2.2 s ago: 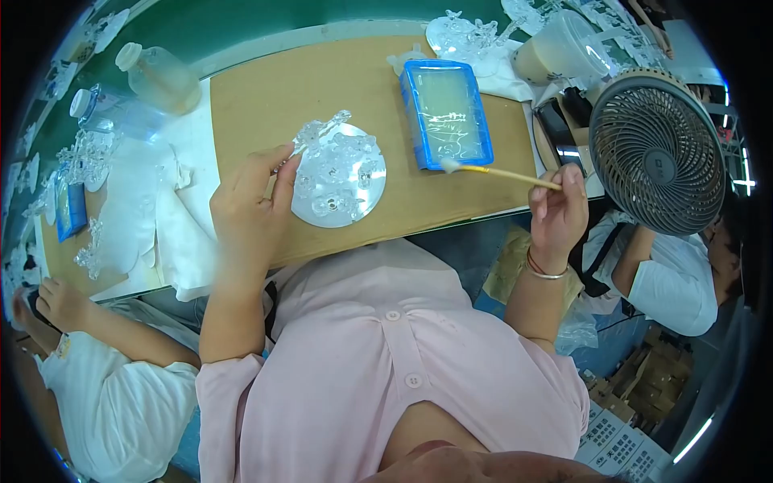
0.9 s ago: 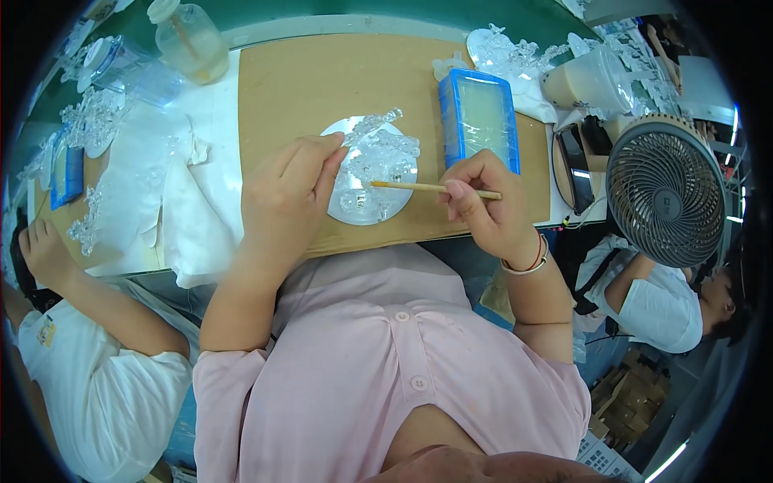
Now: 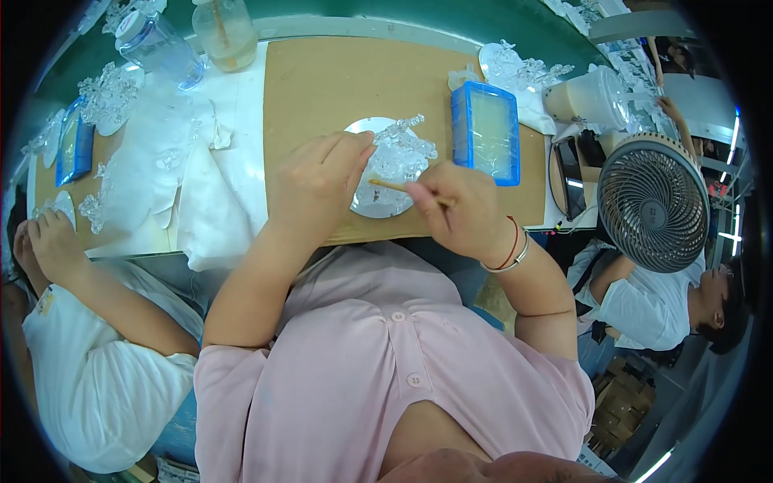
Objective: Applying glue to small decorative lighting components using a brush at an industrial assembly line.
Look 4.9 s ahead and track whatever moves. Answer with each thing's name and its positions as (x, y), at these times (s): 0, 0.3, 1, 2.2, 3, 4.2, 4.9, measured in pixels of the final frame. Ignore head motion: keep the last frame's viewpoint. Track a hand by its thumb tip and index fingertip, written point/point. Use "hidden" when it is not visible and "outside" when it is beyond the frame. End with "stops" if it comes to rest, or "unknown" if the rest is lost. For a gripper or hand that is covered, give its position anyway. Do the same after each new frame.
wooden glue brush: (408, 190) (384, 175) (457, 165) (475, 190) (454, 210) (466, 184) (472, 195)
clear ornament on round base: (386, 165) (388, 157) (392, 165) (391, 161) (396, 157) stops
left hand: (366, 150)/(367, 142) (372, 153)/(370, 144) (365, 151)/(363, 142) (346, 145)/(346, 132) (345, 146)/(347, 117) (368, 204)/(372, 128) (372, 198)/(367, 125)
right hand: (404, 191)/(423, 195) (370, 219)/(400, 215) (465, 155)/(474, 164) (484, 195)/(486, 197) (460, 223)/(469, 224) (481, 190)/(479, 195) (483, 200)/(483, 205)

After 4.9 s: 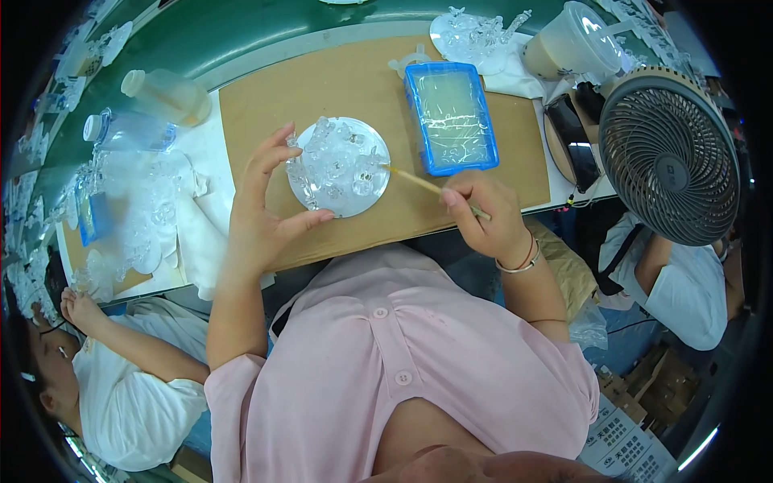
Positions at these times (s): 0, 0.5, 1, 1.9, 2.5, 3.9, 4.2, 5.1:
wooden glue brush: (436, 190) (433, 208) (398, 214) (437, 204) (405, 229) (436, 207) (438, 211) (413, 237)
left hand: (329, 215)/(298, 151) (345, 213)/(297, 157) (350, 212)/(300, 157) (313, 185)/(300, 146) (318, 199)/(312, 184) (319, 182)/(310, 154) (317, 182)/(312, 162) (344, 205)/(340, 191)
right hand: (450, 192)/(451, 198) (448, 208)/(451, 215) (414, 230)/(420, 232) (456, 205)/(454, 212) (416, 237)/(419, 236) (456, 204)/(457, 211) (459, 199)/(460, 208) (433, 235)/(435, 243)

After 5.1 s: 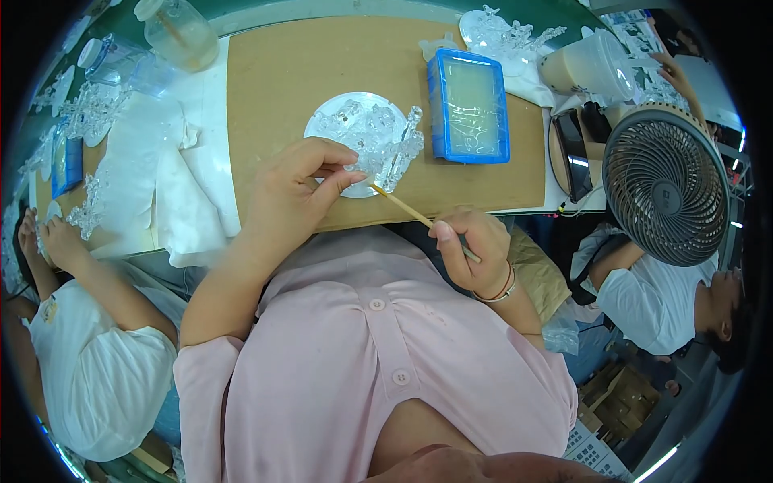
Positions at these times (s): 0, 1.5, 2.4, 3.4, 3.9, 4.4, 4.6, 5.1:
wooden glue brush: (422, 219) (477, 212) (508, 166) (560, 214) (523, 184) (511, 160) (508, 156) (525, 148)
clear ornament on round base: (360, 142) outside outside stops
clear ornament on round base: hidden hidden (86, 37) hidden (366, 148) (356, 157) (355, 158) (361, 156)
left hand: (351, 175)/(350, 159) outside unknown
right hand: (443, 218)/(444, 227) (496, 227)/(491, 232) (529, 228)/(530, 201) (583, 259)/(589, 245) (538, 191)/(538, 184) (523, 162)/(524, 157) (527, 154)/(527, 151) (551, 143)/(545, 142)

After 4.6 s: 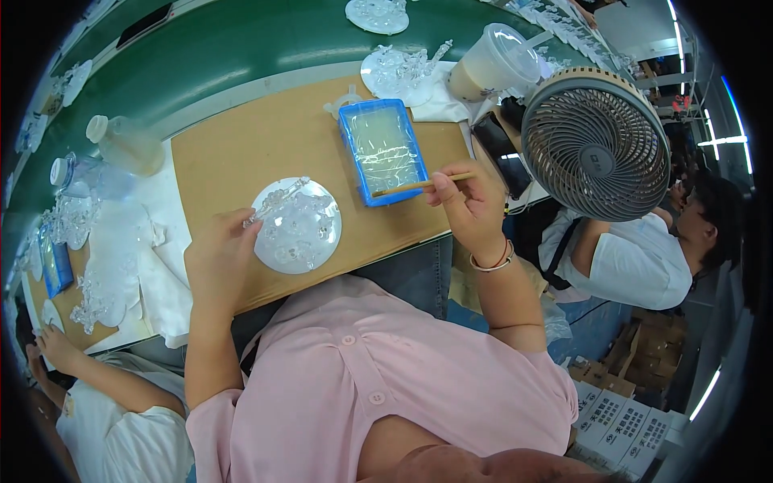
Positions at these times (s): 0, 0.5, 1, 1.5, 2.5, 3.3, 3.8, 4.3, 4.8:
wooden glue brush: (422, 185) (436, 171) (455, 178) (400, 224) (326, 250) (321, 218) (353, 205) (374, 221) (386, 227)
right hand: (438, 177)/(439, 174) (459, 158)/(454, 159) (490, 168)/(481, 167) (428, 219)/(424, 214) (341, 257)/(339, 253) (328, 214)/(329, 214) (361, 197)/(364, 197) (383, 219)/(383, 215) (394, 227)/(394, 227)

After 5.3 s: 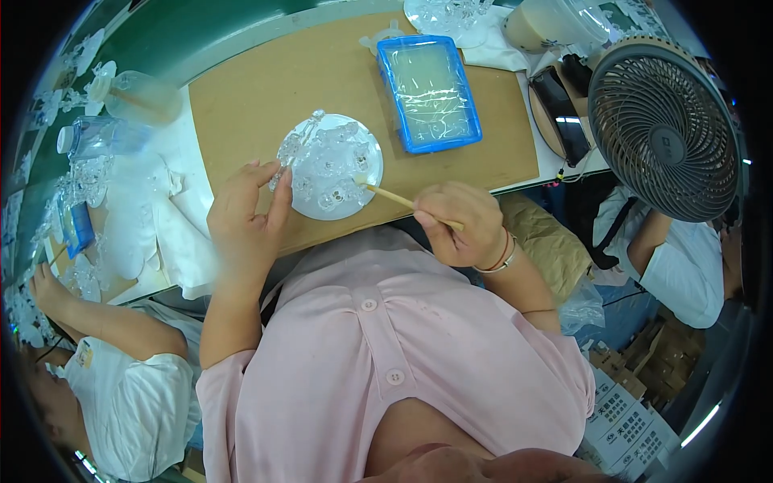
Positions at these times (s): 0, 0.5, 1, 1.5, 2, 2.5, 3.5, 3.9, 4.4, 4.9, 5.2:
wooden glue brush: (408, 203) (423, 189) (404, 215) (417, 205) (380, 213) (404, 210) (523, 169) (489, 152) (448, 191) (414, 179) (414, 185)
clear ornament on round base: (330, 165) (323, 163) (320, 160) (320, 161) (323, 158) (323, 154) (329, 144) (329, 153) (311, 162) stops
left hand: (281, 177)/(270, 163) (288, 211)/(300, 136) (303, 212)/(291, 132) (322, 213)/(295, 147) (336, 212)/(291, 148) (338, 205)/(282, 135) (283, 61)/(289, 44) (316, 201)/(277, 124) (293, 202)/(274, 162) (282, 190)/(269, 177) (289, 193)/(277, 183)
right hand: (420, 203)/(420, 203) (434, 194)/(434, 193) (419, 211)/(418, 210) (429, 207)/(428, 206) (398, 229)/(392, 228) (424, 226)/(421, 224) (563, 184)/(567, 174) (511, 154)/(516, 147) (482, 199)/(483, 189) (436, 181)/(434, 174) (431, 183)/(428, 179)

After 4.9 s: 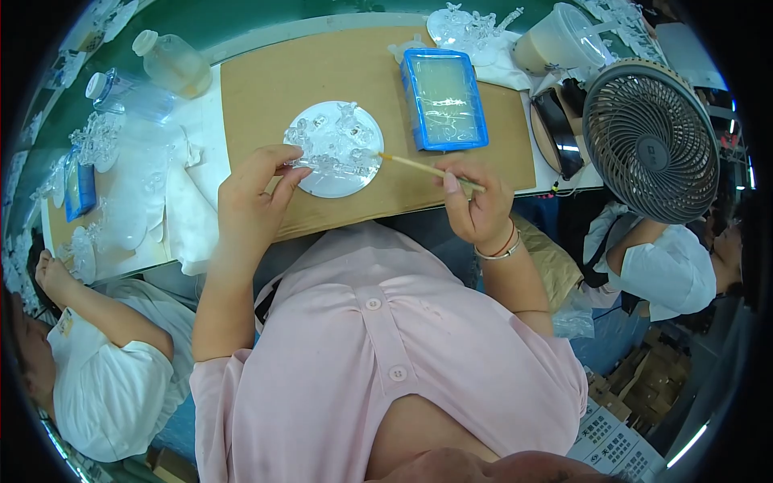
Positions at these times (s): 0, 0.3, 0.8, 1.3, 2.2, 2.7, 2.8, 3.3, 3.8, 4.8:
wooden glue brush: (429, 170) (429, 175) (404, 190) (410, 197) (432, 184) (409, 194) (416, 208) (414, 218) (433, 160) (483, 163)
clear ornament on round base: (333, 149) (331, 151) (335, 153) (334, 154) (340, 158) (347, 152) (348, 152) (353, 152) (361, 151) outside
left hand: (304, 169)/(294, 154) (310, 174)/(300, 161) (326, 186)/(316, 168) (313, 194)/(315, 145) (324, 190)/(331, 174) (339, 184)/(341, 171) (342, 183)/(345, 169) (358, 187)/(358, 175) (351, 187)/(350, 177) (350, 33)/(338, 27)
right hand: (448, 174)/(447, 167) (444, 174)/(443, 170) (425, 194)/(422, 189) (429, 199)/(426, 196) (447, 189)/(445, 183) (426, 205)/(424, 200) (430, 213)/(428, 208) (434, 221)/(433, 218) (445, 165)/(445, 158) (523, 200)/(530, 190)

